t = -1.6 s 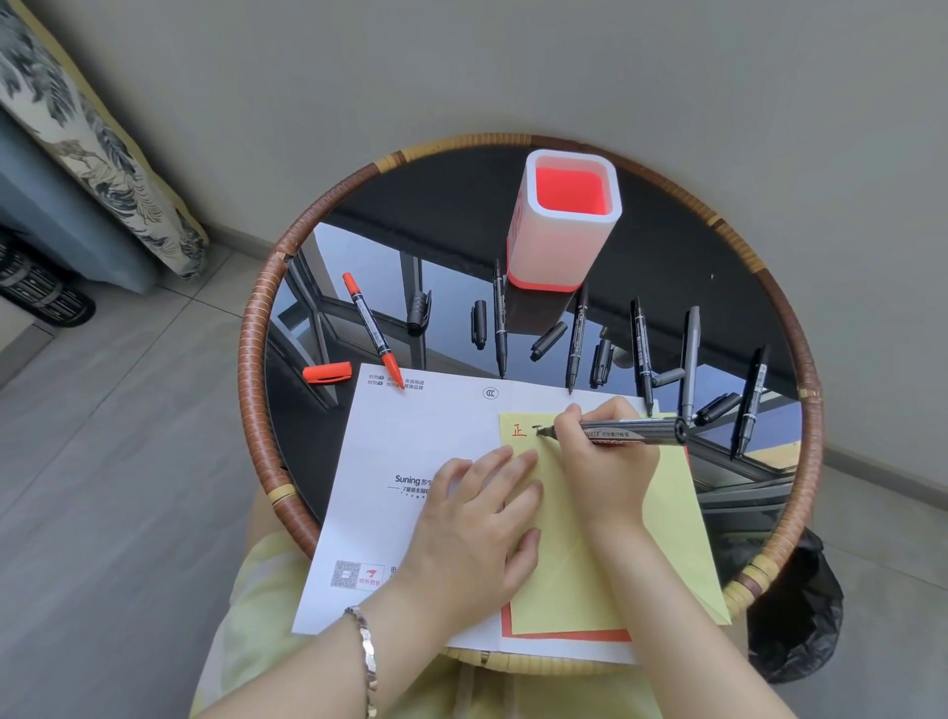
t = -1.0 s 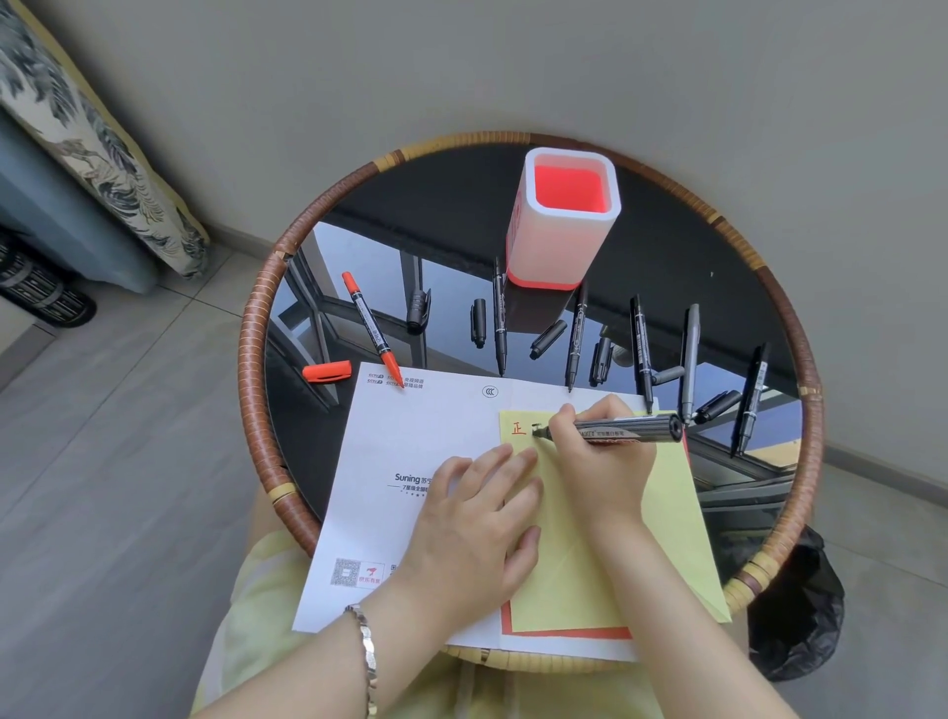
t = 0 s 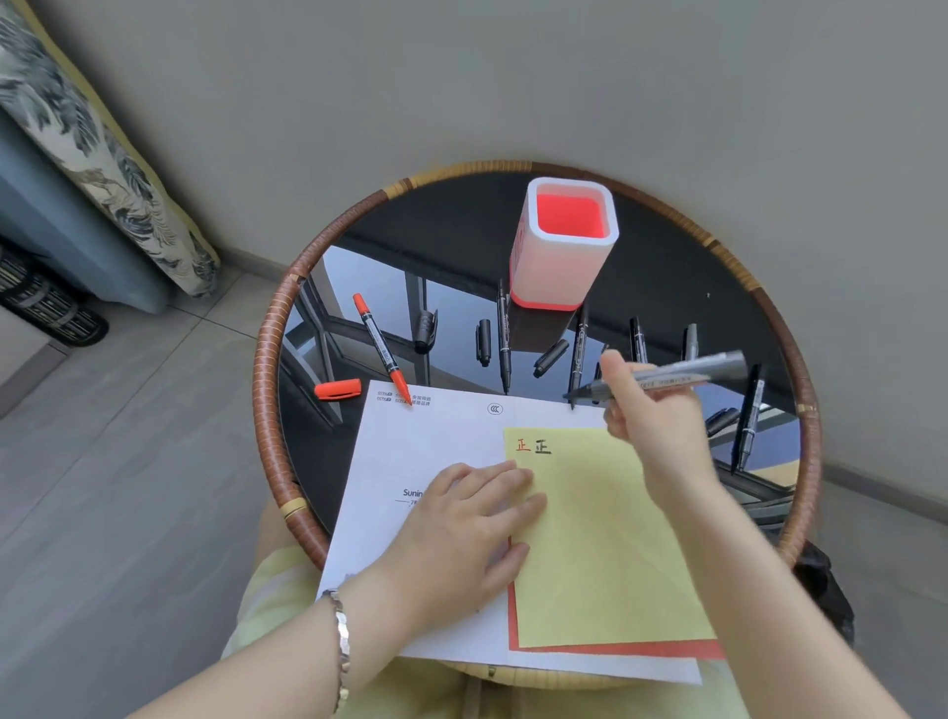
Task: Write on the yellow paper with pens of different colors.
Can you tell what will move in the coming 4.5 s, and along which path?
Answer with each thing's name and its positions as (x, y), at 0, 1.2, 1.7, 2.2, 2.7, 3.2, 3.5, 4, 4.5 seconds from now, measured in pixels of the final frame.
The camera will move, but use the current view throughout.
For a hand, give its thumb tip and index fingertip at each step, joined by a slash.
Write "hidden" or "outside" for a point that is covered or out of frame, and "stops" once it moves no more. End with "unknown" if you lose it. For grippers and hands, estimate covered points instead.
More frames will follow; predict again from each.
thick black marker: (659, 378) (445, 339) stops
slim black marker pen: (504, 336) (498, 327) (710, 395) (653, 440) (641, 451) stops
left hand: (523, 542)/(536, 508) (522, 546)/(541, 507) (542, 548)/(534, 511) stops
right hand: (602, 355)/(606, 389) (508, 347)/(513, 347) (636, 372)/(635, 384) (591, 401)/(605, 441) (591, 417)/(605, 453) (592, 419)/(607, 454) (591, 425)/(606, 457) stops

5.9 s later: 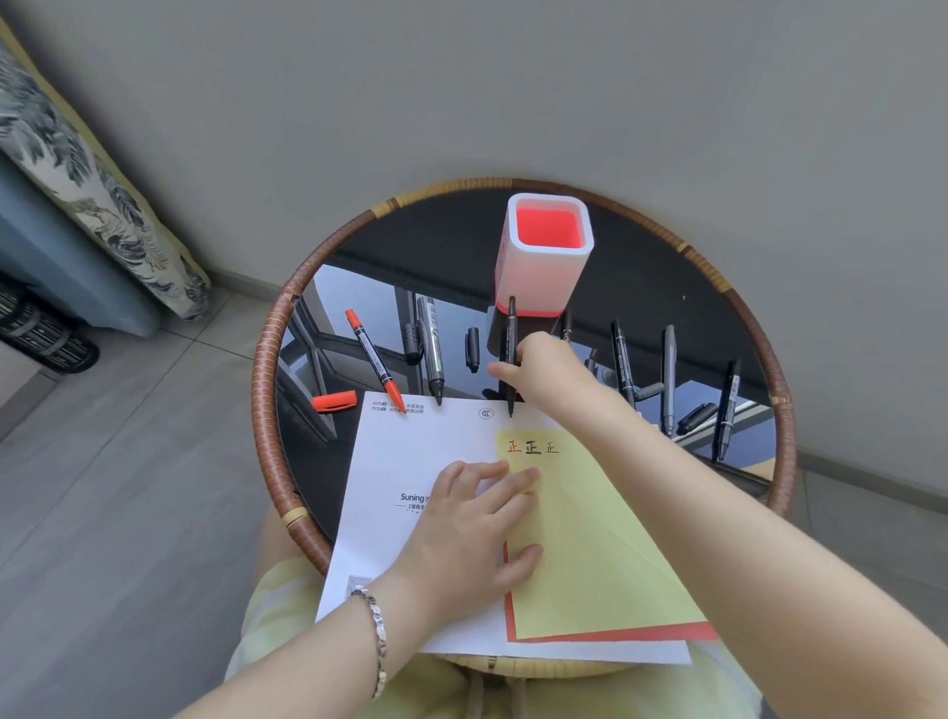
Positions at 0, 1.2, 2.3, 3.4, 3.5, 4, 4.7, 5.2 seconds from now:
slim black marker pen: (511, 356) (476, 362) stops
slim black marker pen: (566, 328) (659, 366) (642, 437) (644, 440) (641, 440) (648, 440) (654, 355) (587, 373)
left hand: (536, 544)/(530, 503) (542, 543)/(551, 498) (558, 551)/(552, 501) stops
right hand: (491, 363)/(529, 370) (625, 359)/(617, 370) (592, 415)/(598, 448) (593, 420)/(601, 452) (588, 421)/(598, 453) (597, 426)/(608, 454) (616, 353)/(604, 385) (585, 351)/(597, 356)

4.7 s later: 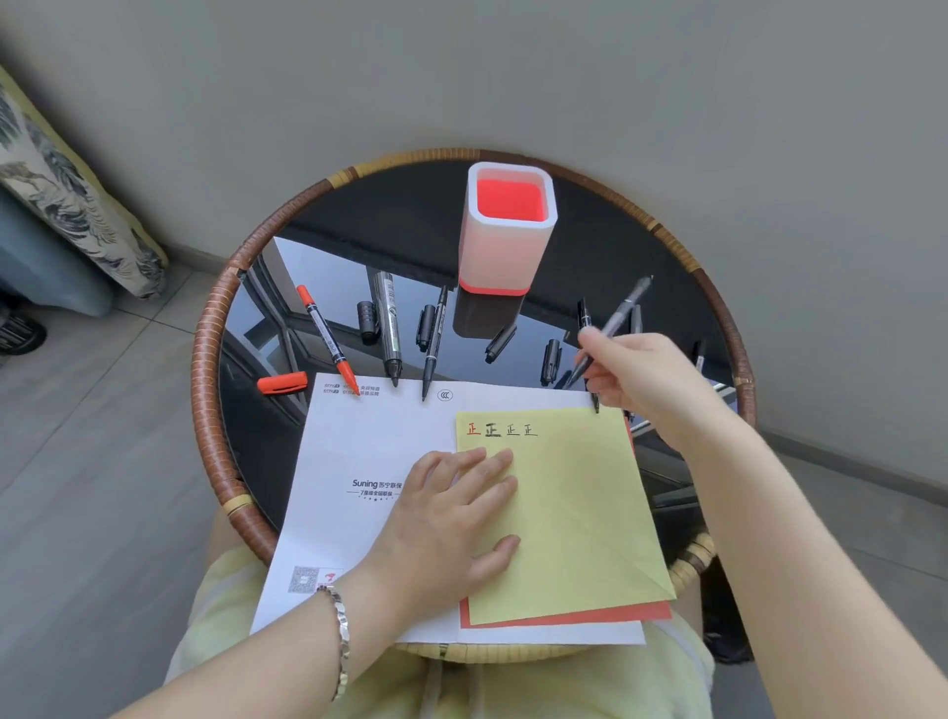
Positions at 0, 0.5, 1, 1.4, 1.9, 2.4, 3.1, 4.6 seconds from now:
slim black marker pen: (607, 332) (537, 354) stops
slim black marker pen: (588, 356) (588, 356) (590, 355) (693, 391) (633, 418) (626, 424) (623, 423) (650, 424)
left hand: (515, 534)/(511, 484) (513, 535)/(510, 489) (514, 537)/(510, 490) (517, 532)/(524, 487) (536, 540)/(527, 489) stops
right hand: (577, 332)/(565, 366) (548, 330)/(561, 336) (589, 344)/(607, 342) (640, 351)/(629, 382) (571, 385)/(578, 430) (570, 395)/(574, 432) (568, 402)/(576, 435) (590, 387)/(591, 417)

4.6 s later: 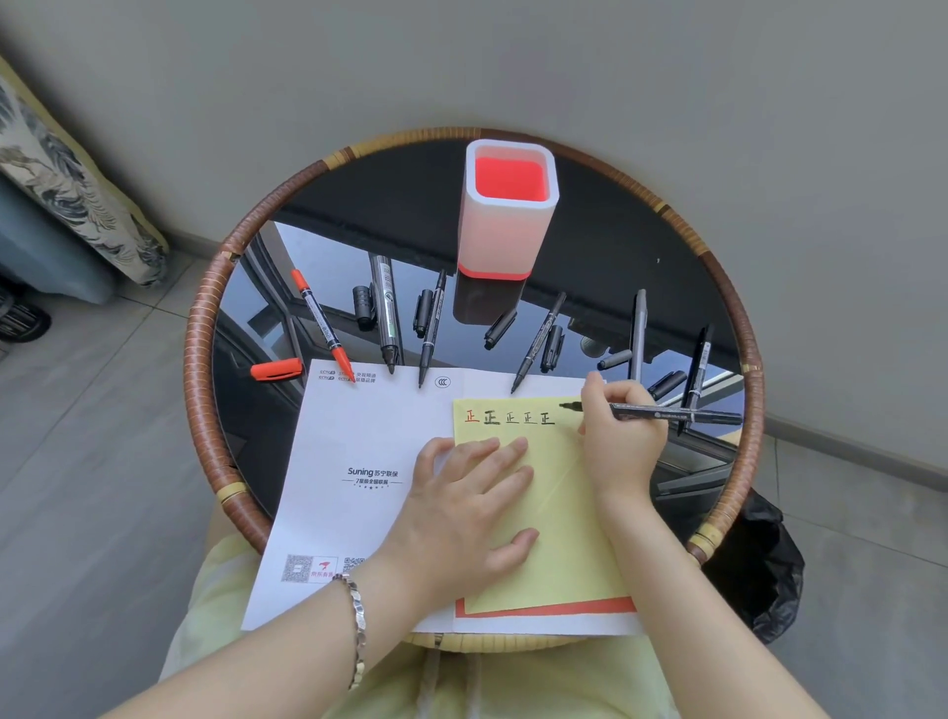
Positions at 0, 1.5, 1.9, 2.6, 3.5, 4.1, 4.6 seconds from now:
slim black marker pen: (652, 412) (570, 338) stops
gray pen: (637, 345) (655, 332) (697, 472) (651, 478) (638, 415) (627, 430) (628, 432)
yellow paper sheet: (552, 504) (552, 504) (552, 504) (525, 507) stops
red paper sheet: (560, 609) (560, 609) (560, 609) (538, 613) stops
left hand: (534, 528)/(525, 476) (541, 523)/(547, 483) (541, 522)/(546, 483) (530, 542)/(536, 492) (542, 534)/(542, 478) stops
right hand: (591, 374)/(591, 405) (651, 322)/(652, 347) (659, 442)/(640, 437) (608, 462)/(609, 448) (579, 373)/(588, 416) (574, 396)/(589, 430) (574, 401)/(588, 433)

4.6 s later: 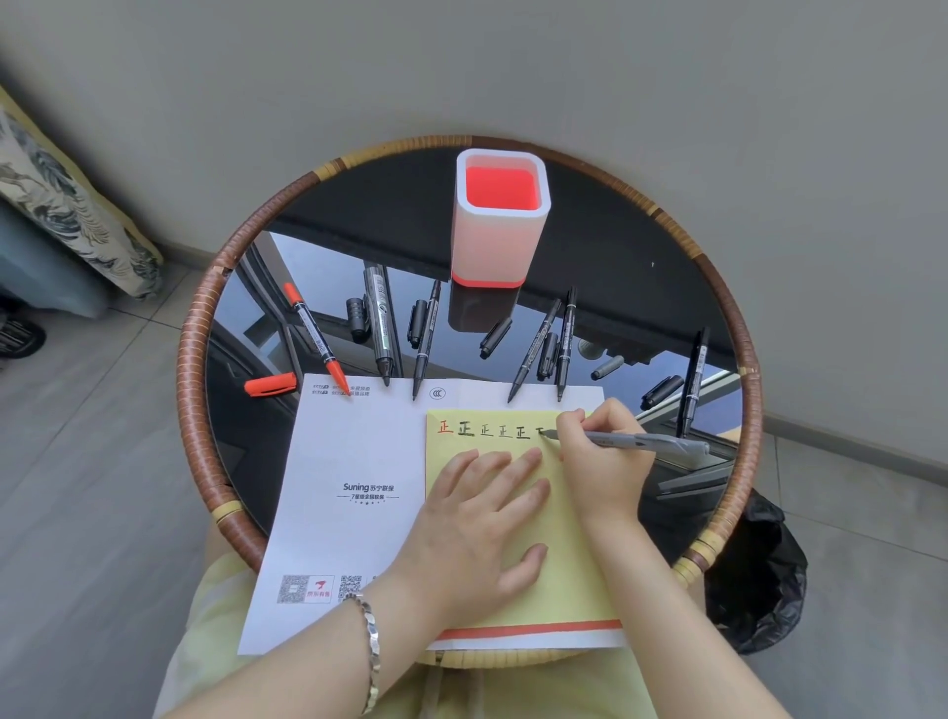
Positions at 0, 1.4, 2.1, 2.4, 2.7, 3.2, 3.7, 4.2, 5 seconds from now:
gray pen: (625, 440) (675, 441) (644, 368) (637, 354) stops
slim black marker pen: (693, 384) (693, 384) (693, 384) (693, 384) (713, 384) (704, 429) (651, 436) (645, 434) (643, 438)
right hand: (571, 410)/(586, 442) (604, 384)/(609, 412) (615, 350)/(634, 367) (699, 379)/(718, 370) (689, 399)/(701, 395) (613, 385)/(613, 391) (594, 402)/(595, 437) (591, 404)/(591, 438) (588, 408)/(595, 441)

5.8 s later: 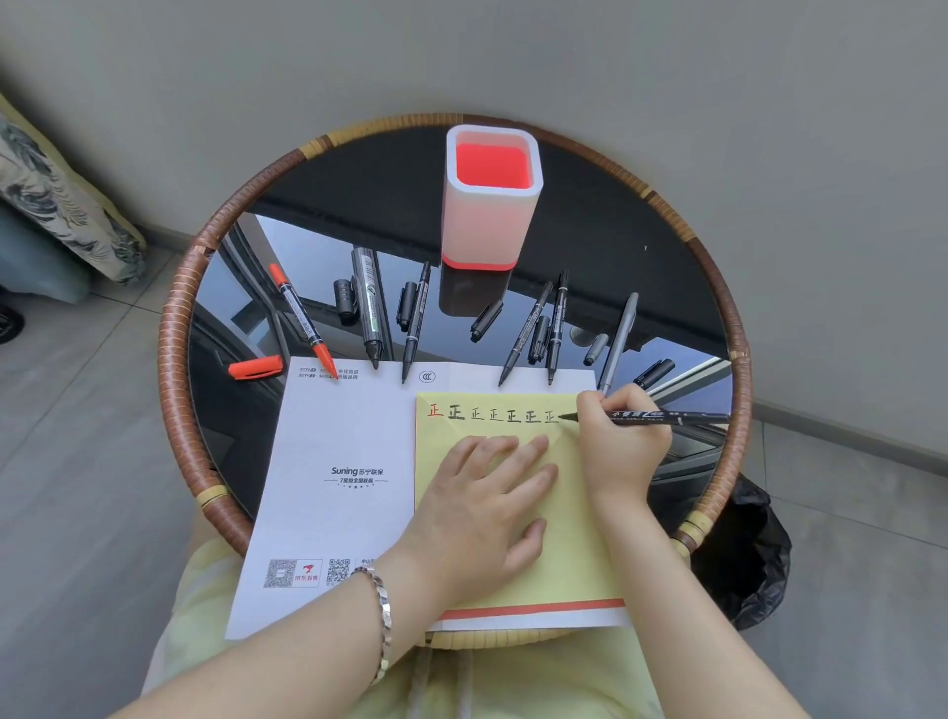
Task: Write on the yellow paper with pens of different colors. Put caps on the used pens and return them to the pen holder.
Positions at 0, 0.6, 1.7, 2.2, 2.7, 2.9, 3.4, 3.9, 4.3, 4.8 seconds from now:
gray pen: (618, 345) (618, 345) (618, 345) (618, 345) (618, 345) (618, 345) (618, 345) (618, 345) (644, 349) (757, 372)
slim black marker pen: (646, 418) (702, 398) (709, 393) (667, 379) (621, 363) (638, 359) (612, 100) (520, 183) stops
black pen cap: (653, 375) (658, 373) (500, 356) (509, 381) (532, 373) (538, 367) (546, 108) hidden hidden hidden
left hand: (541, 520)/(545, 474) (549, 508)/(539, 494) (499, 364)/(509, 354) (517, 384)/(538, 378) (550, 371)/(561, 377) (560, 361)/(572, 398) (449, 305)/(460, 299) (468, 336)/(480, 337) (520, 349)/(532, 347) (622, 348)/(606, 336)
right hand: (592, 396)/(598, 423) (638, 387)/(674, 376) (677, 325)/(627, 366) (641, 323)/(594, 365) (615, 321)/(607, 385) (623, 317)/(607, 379) (599, 71)/(589, 82) (636, 243)/(640, 234) (626, 355)/(644, 345) (707, 366)/(733, 398)

